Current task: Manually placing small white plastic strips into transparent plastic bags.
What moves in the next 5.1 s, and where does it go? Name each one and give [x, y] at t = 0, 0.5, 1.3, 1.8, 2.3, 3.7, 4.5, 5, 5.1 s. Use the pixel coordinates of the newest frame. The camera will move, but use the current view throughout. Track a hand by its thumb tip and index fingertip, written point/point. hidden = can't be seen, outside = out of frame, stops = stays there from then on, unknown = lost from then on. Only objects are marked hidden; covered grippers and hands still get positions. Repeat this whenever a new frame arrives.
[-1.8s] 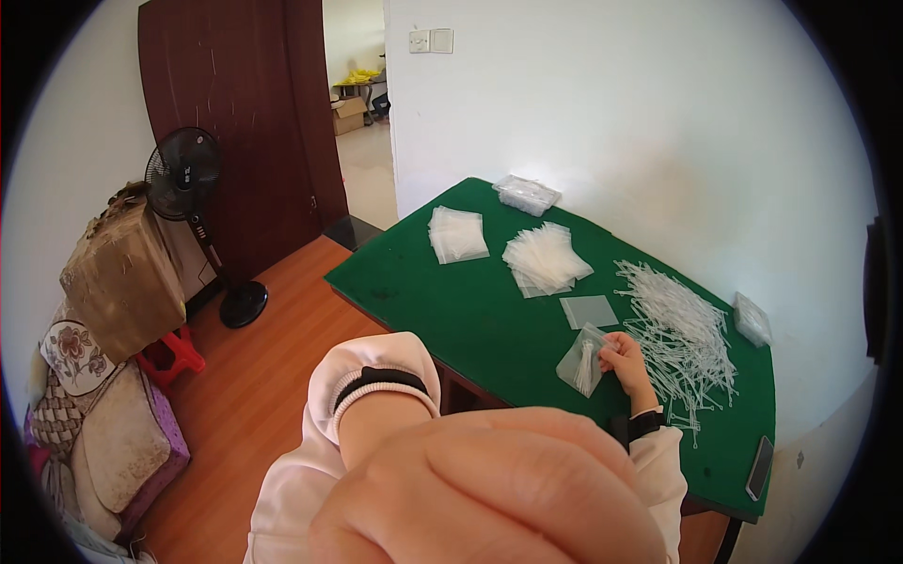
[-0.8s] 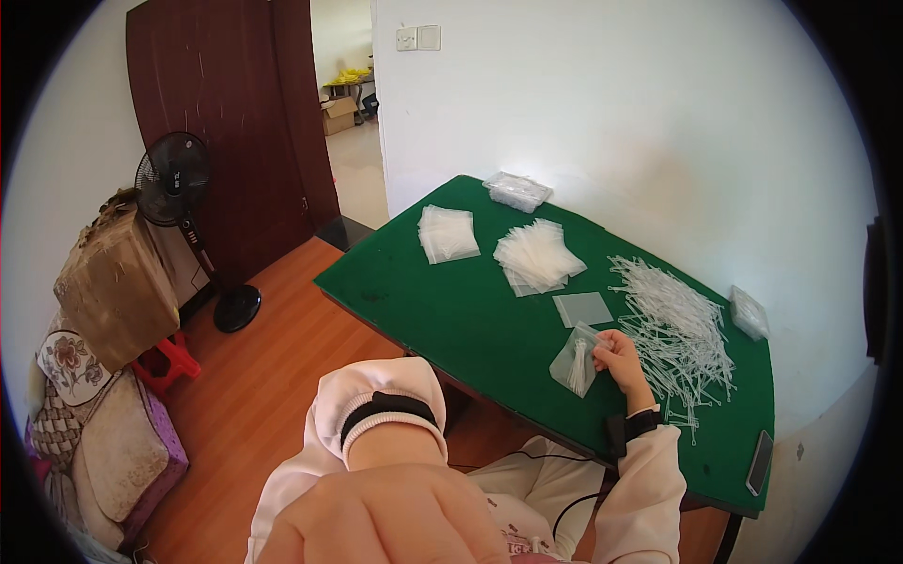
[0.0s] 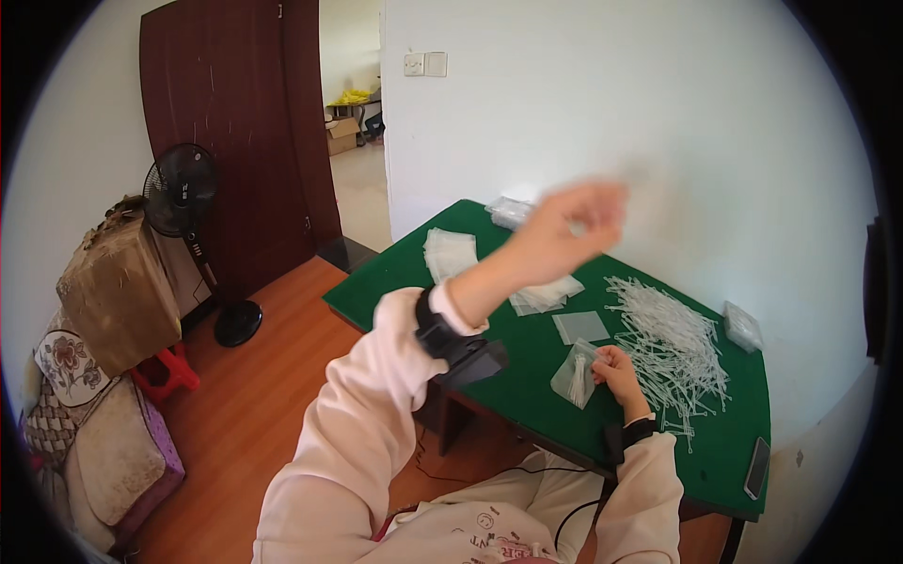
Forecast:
clear zip bag filled with white strips: [574, 375] [578, 382] [589, 372] [584, 375] [580, 382] [578, 392] stops
left hand: [610, 236]/[624, 198] [602, 359]/[597, 350] [602, 357]/[599, 360] [599, 360]/[594, 367] [595, 362]/[596, 357] [592, 361]/[581, 366] [584, 355]/[573, 360] [585, 365]/[579, 364] [586, 361]/[582, 360]

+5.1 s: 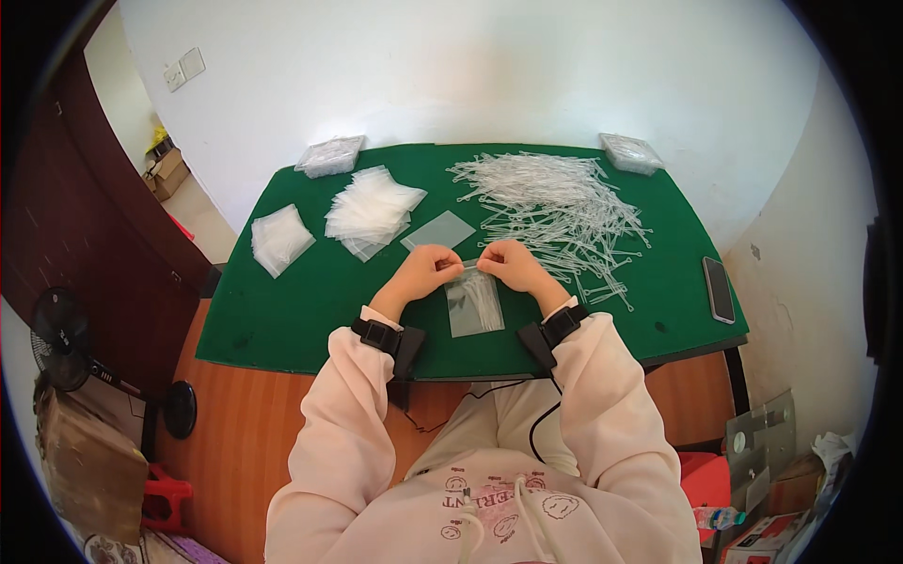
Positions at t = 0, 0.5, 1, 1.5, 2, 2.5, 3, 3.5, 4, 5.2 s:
clear zip bag filled with white strips: [474, 300] [462, 306] [479, 301] [473, 292] [464, 309] [463, 297] [476, 276] [480, 287] [465, 306] [487, 307]
left hand: [460, 270]/[455, 269] [463, 271]/[459, 269] [455, 268]/[451, 267] [453, 264]/[446, 264] [461, 273]/[455, 272] [450, 269]/[443, 269] [445, 247]/[453, 242] [453, 258]/[460, 249] [460, 276]/[461, 273] [467, 275]/[464, 276]
right hand: [480, 267]/[485, 268] [471, 271]/[473, 269] [476, 270]/[479, 267] [487, 262]/[490, 260] [472, 273]/[474, 270] [483, 267]/[489, 267] [490, 240]/[491, 240] [478, 262]/[474, 255] [487, 245]/[486, 241] [473, 272]/[479, 269]

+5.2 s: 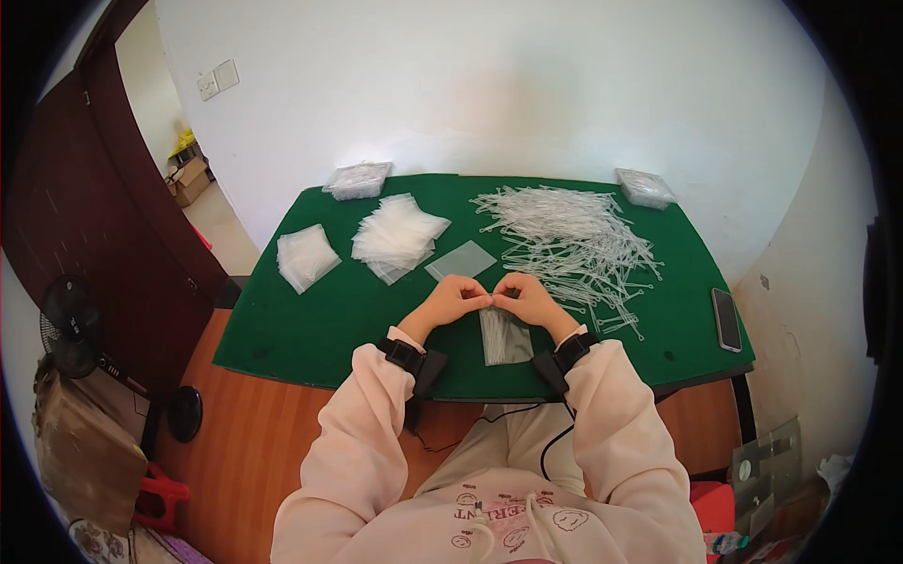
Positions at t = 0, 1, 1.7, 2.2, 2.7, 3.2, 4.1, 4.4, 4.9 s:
clear zip bag filled with white strips: [505, 333] [478, 333] [499, 334] [498, 323] [502, 335] [502, 331] [496, 335] [500, 336] [490, 332]

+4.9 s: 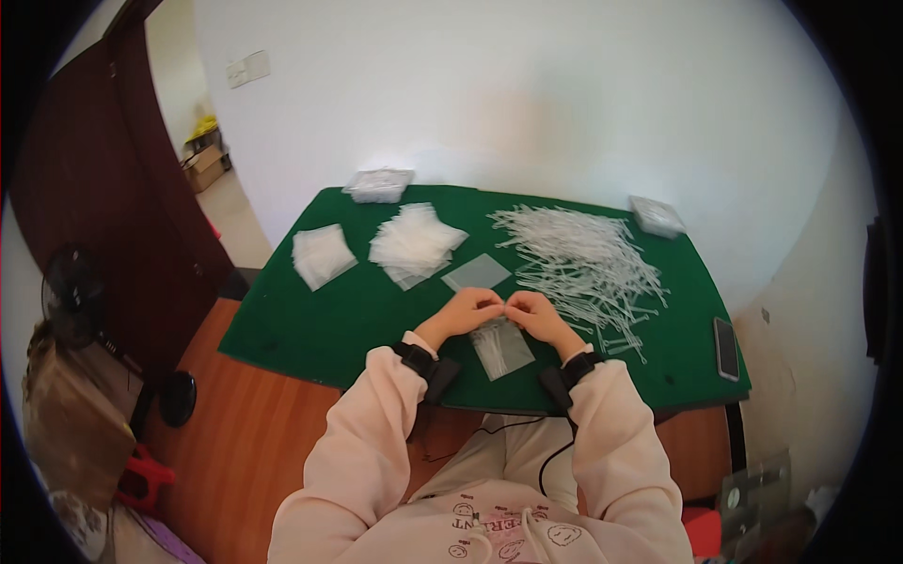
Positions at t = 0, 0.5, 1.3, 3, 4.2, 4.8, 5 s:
clear zip bag filled with white strips: [499, 345] [510, 341] [501, 326] [491, 285] [357, 261] [328, 263] [328, 263]
left hand: [499, 309]/[498, 308] [496, 315]/[492, 318] [486, 295]/[482, 297] [465, 269]/[468, 272] [356, 260]/[354, 263] [419, 262]/[408, 232] [493, 292]/[490, 255]
right hand: [505, 309]/[509, 312] [505, 308]/[508, 309] [516, 293]/[519, 295] [515, 294]/[512, 297] [526, 282]/[523, 286] [530, 286]/[538, 279] [530, 296]/[544, 274]

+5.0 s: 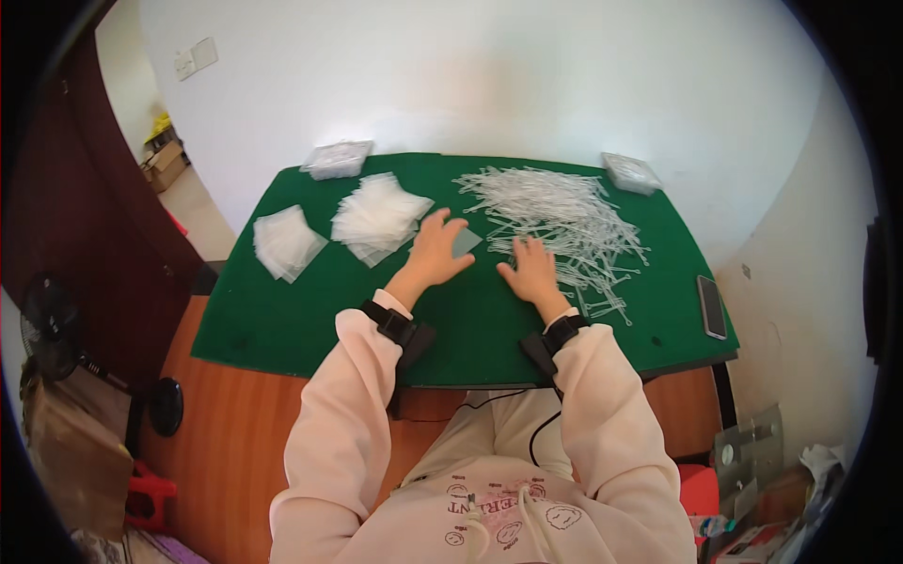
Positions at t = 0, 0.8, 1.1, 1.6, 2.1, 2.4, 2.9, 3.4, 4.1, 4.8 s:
empty clear zip bag: [456, 244] [423, 246] stops
small bunch of white plastic strips: [552, 268] [563, 277] [549, 291] [534, 297] [541, 303] [525, 305] [537, 300] [537, 303] [527, 303] [509, 292]
left hand: [464, 260]/[457, 222] [464, 259]/[449, 228] [468, 260]/[459, 226] [539, 272]/[534, 243] [528, 298]/[524, 263] [500, 309]/[495, 271] [526, 324]/[528, 287] [534, 328]/[536, 286] [507, 320]/[500, 278] [491, 314]/[484, 268]
right hand: [503, 261]/[516, 237] [528, 286]/[546, 251] [514, 303]/[538, 266] [531, 327]/[532, 287] [553, 313]/[560, 278] [529, 323]/[543, 280] unknown

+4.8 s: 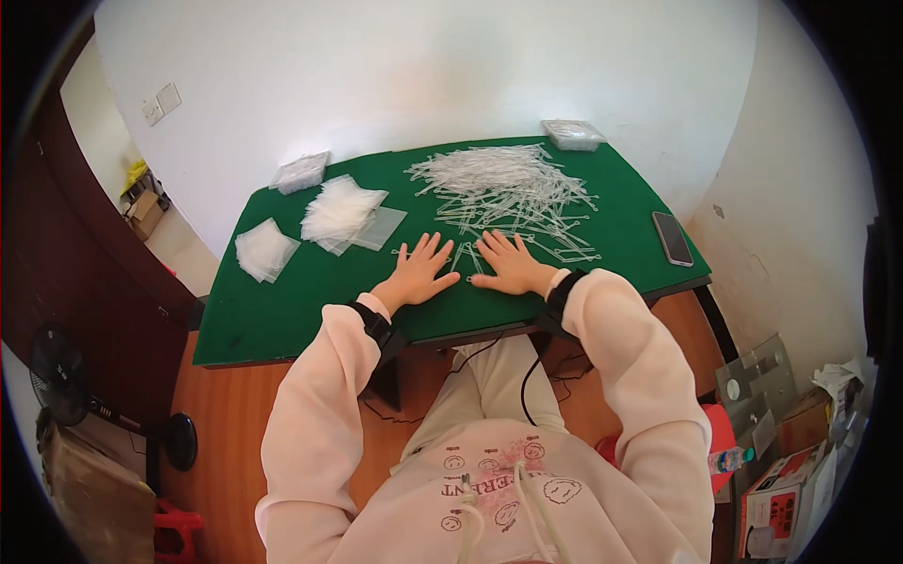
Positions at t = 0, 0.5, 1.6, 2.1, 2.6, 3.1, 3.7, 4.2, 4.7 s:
small bunch of white plastic strips: [464, 255] [487, 261] [488, 257] [457, 251] stops
single white plastic strip: hidden [496, 285] [496, 285] [496, 285] [490, 286] [453, 219] hidden hidden hidden
single white plastic strip: hidden hidden hidden [434, 263] [434, 263] [434, 263] [435, 269] [437, 259] [450, 215]
left hand: [451, 278]/[440, 240] [470, 278]/[460, 240] [461, 259]/[449, 229] [402, 237]/[396, 224] [428, 255]/[424, 250] [411, 253]/[417, 246] [425, 255]/[429, 253] [407, 224]/[405, 221] [415, 237]/[396, 238]
right hand: [474, 282]/[480, 241] [522, 261]/[528, 225] [505, 281]/[508, 244] [519, 263]/[518, 247] [489, 288]/[496, 281] [452, 224]/[452, 226] [435, 262]/[454, 254] [441, 260]/[445, 257] [454, 216]/[449, 216]

